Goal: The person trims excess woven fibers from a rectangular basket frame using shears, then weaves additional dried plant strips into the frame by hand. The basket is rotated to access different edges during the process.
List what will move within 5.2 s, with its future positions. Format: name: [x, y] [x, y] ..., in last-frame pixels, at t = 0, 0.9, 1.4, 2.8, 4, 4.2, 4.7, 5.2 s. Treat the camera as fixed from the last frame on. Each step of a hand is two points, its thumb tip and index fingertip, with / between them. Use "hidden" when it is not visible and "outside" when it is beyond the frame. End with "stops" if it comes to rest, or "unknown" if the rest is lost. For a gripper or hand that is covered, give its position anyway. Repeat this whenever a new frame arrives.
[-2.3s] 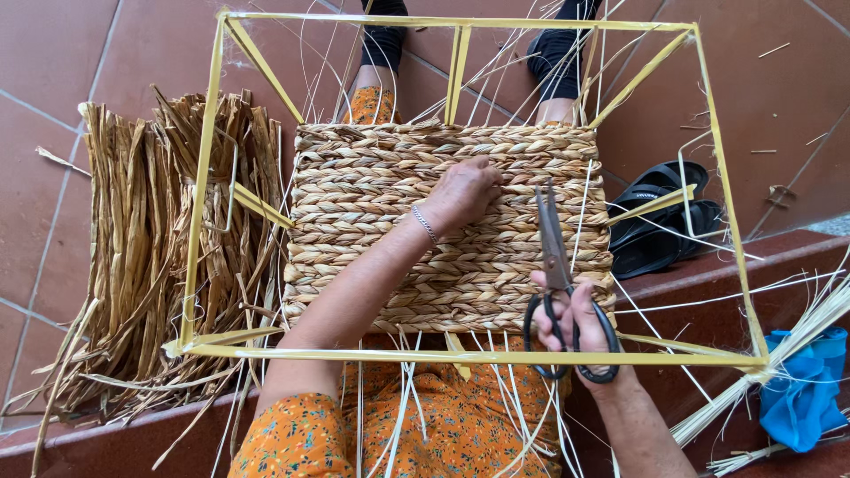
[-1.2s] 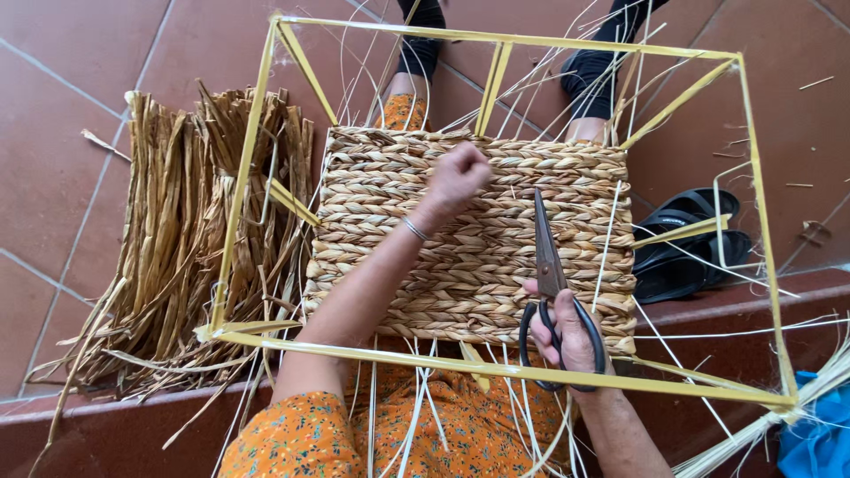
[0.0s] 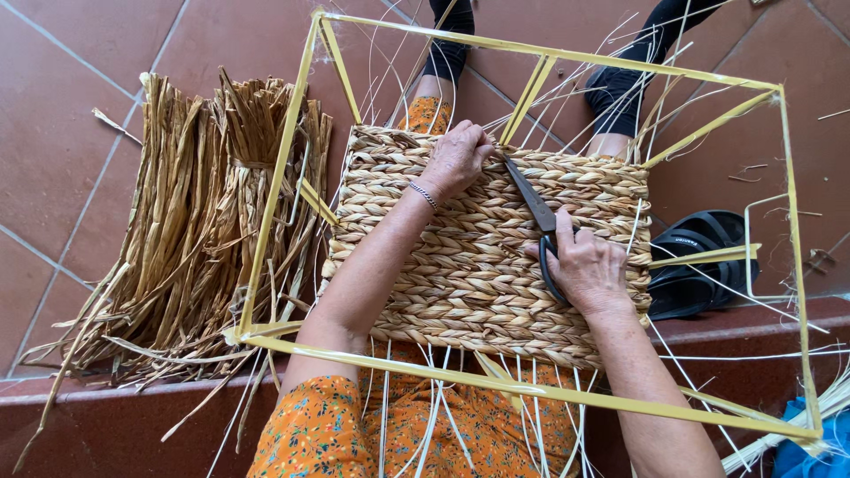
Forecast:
black-handled shears: [547, 228] [545, 224] [540, 216] [526, 201] [516, 205] [539, 219] [521, 217] [494, 210]
left hand: [493, 143]/[487, 142] [487, 136]/[487, 131] [489, 137]/[489, 136] [490, 153]/[489, 149] [496, 139]/[497, 133] [454, 82]/[459, 74] [439, 148]/[437, 140] [416, 114]/[413, 114]
right hand: [527, 249]/[565, 208] [525, 250]/[552, 203] [521, 240]/[542, 197] [545, 221]/[537, 191] [534, 217]/[527, 184] [523, 249]/[546, 202] [505, 249]/[531, 204] [486, 242]/[491, 192]

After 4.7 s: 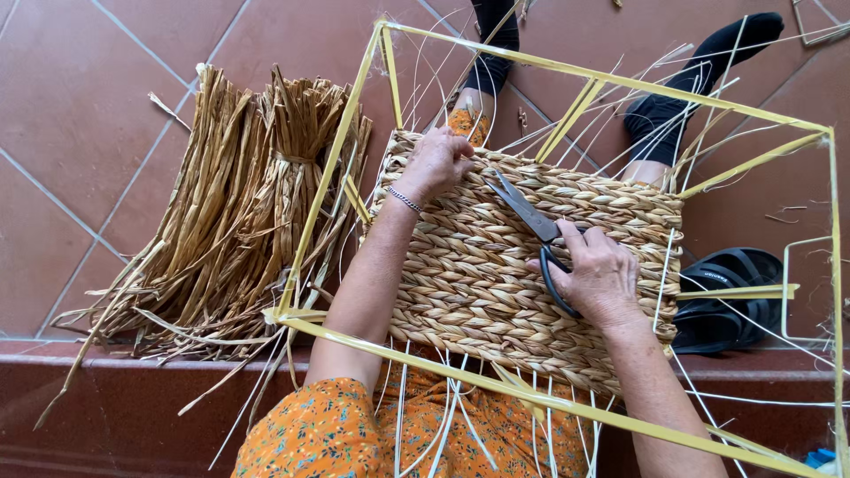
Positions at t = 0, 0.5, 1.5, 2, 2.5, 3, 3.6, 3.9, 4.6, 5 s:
black-handled shears: [550, 235] [524, 226] [508, 225] [534, 219] [528, 215] [533, 226] [505, 209] [507, 208] [486, 205] [481, 194]
left hand: [474, 160]/[473, 152] [455, 125]/[451, 125] [474, 148]/[464, 143] [475, 150]/[466, 148] [468, 150]/[467, 148] [431, 109]/[440, 107] [439, 140]/[438, 142] [438, 141]/[439, 138] [409, 120]/[398, 137] [417, 130]/[399, 141]
right hand: [531, 265]/[561, 223] [513, 256]/[522, 207] [528, 238]/[518, 208] [517, 248]/[539, 205] [546, 220]/[544, 208] [516, 254]/[541, 209] [493, 243]/[511, 194] [495, 238]/[512, 189] [477, 233]/[485, 193] [473, 223]/[489, 194]

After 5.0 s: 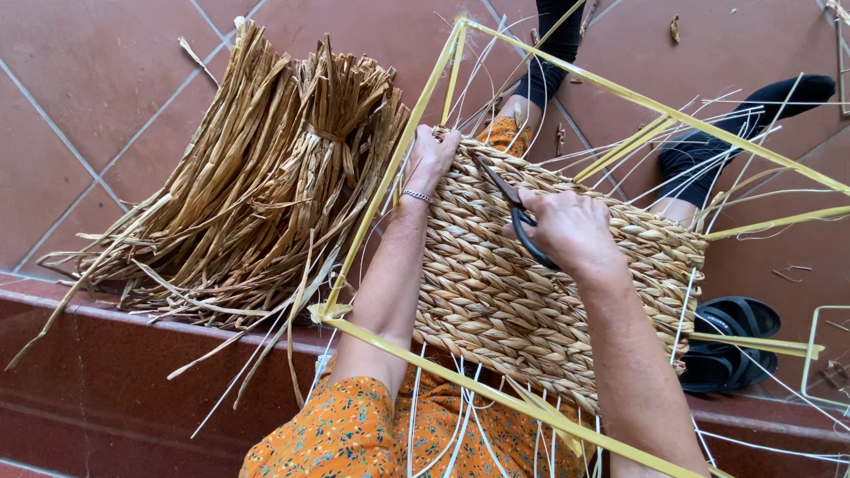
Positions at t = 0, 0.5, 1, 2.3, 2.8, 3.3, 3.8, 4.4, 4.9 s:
woven basket with yellow frame: [549, 271] [548, 268] [548, 272] [548, 272] [547, 270] [544, 255] stops
black-handled shears: [515, 204] [506, 213] [568, 260] [506, 204] [509, 207] [583, 300] [602, 385] [549, 372] [532, 358]
left hand: [458, 127]/[435, 135] [454, 127]/[446, 128] [458, 103]/[440, 81] [454, 125]/[448, 127] [439, 109]/[439, 113] [516, 167]/[532, 162] [428, 320]/[416, 315] [333, 296]/[329, 299] [434, 309]/[436, 304]
right hand: [503, 231]/[522, 206] [495, 238]/[516, 196] [548, 296]/[583, 246] [488, 229]/[516, 190] [493, 228]/[520, 202] [566, 330]/[591, 289] [584, 419]/[617, 376] [543, 406]/[556, 349] [531, 396]/[535, 340]

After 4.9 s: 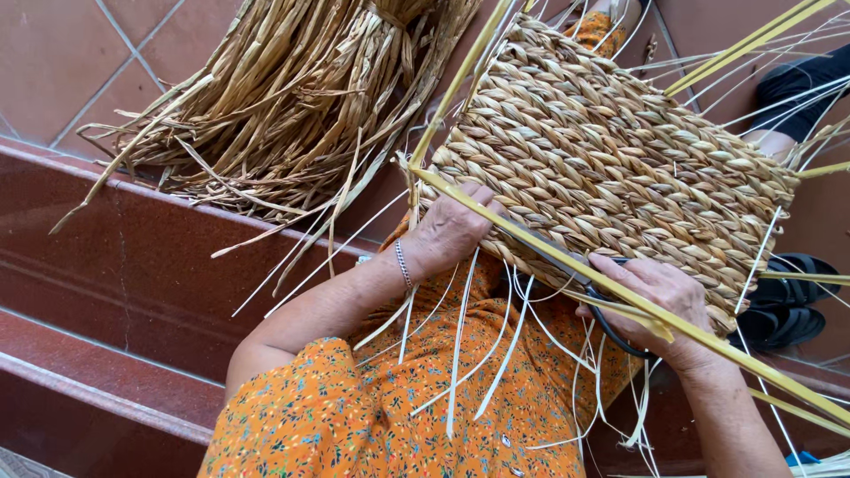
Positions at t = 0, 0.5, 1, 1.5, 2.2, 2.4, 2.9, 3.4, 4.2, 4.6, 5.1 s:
woven basket with yellow frame: [611, 173] [613, 171] [611, 170] [606, 168] [604, 174] [602, 180] [599, 183] stops
black-handled shears: [587, 276] [590, 284] [585, 282] [577, 274] [644, 357] [655, 381] [667, 376] [675, 332] [647, 298] [671, 309] [644, 334]
left hand: [487, 218]/[491, 213] [454, 229]/[465, 218] [449, 239]/[459, 226] [449, 233]/[462, 220] [490, 222]/[498, 217] [483, 227]/[483, 227] [481, 223]/[476, 221] [482, 237]/[476, 228] [611, 204]/[615, 197] [612, 182]/[611, 179] [609, 228]/[618, 223]
right hand: [579, 313]/[595, 258] [581, 320]/[597, 264] [589, 317]/[590, 269] [597, 279]/[577, 246] [625, 389]/[658, 339] [634, 417]/[672, 366] [641, 405]/[687, 365] [640, 360]/[693, 322] [618, 322]/[669, 289] [635, 326]/[693, 293] [612, 357]/[669, 329]

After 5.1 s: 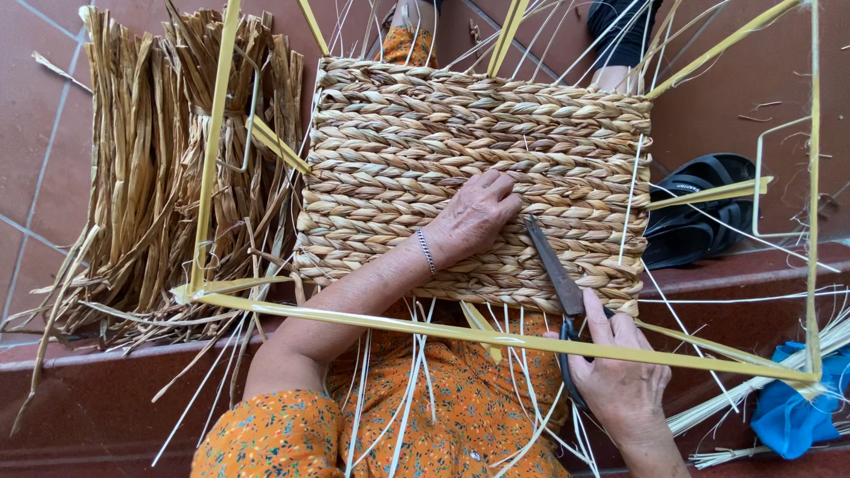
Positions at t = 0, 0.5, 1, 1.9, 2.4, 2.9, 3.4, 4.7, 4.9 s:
woven basket with yellow frame: [475, 183] [474, 184] [475, 184] [476, 190] [464, 185] [479, 175] [472, 178] [461, 185] [457, 185]
black-handled shears: [572, 305] [568, 297] [568, 300] [560, 401] [428, 335] [421, 318] [397, 310] [448, 320] [434, 350]
left hand: [504, 216]/[508, 209] [503, 217]/[509, 208] [509, 202]/[510, 196] [306, 322]/[302, 312] [312, 242]/[313, 218] [352, 237]/[354, 228] [335, 234]/[335, 225] [312, 270]/[321, 262] [313, 270]/[320, 266]
right hand: [553, 339]/[592, 292] [553, 329]/[584, 282] [554, 327]/[579, 277] [593, 455]/[567, 382] [427, 375]/[436, 312] [420, 360]/[431, 302] [395, 350]/[403, 291] [457, 367]/[459, 294] [432, 393]/[435, 329]

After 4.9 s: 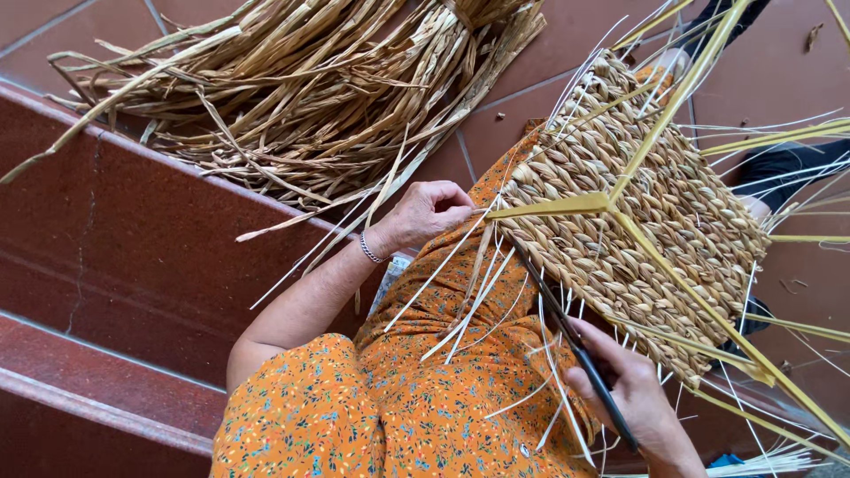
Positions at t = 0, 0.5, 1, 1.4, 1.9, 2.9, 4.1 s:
woven basket with yellow frame: [630, 216] [629, 217] [628, 216] [628, 217] [635, 218] [653, 234] [628, 221]
black-handled shears: [574, 337] [532, 309] [527, 313] [520, 298] [593, 381] [661, 461] [605, 427]
left hand: [468, 211]/[468, 211] [464, 221]/[460, 222] [462, 218]/[457, 222] [464, 224]/[459, 227] [452, 222]/[453, 205] [479, 207]/[476, 203] [465, 210]/[483, 191]
right hand: [565, 371]/[572, 320] [547, 311]/[518, 309] [550, 309]/[511, 315] [542, 285]/[497, 302] [611, 429]/[591, 401] [642, 435]/[642, 436] [692, 381]/[702, 369]

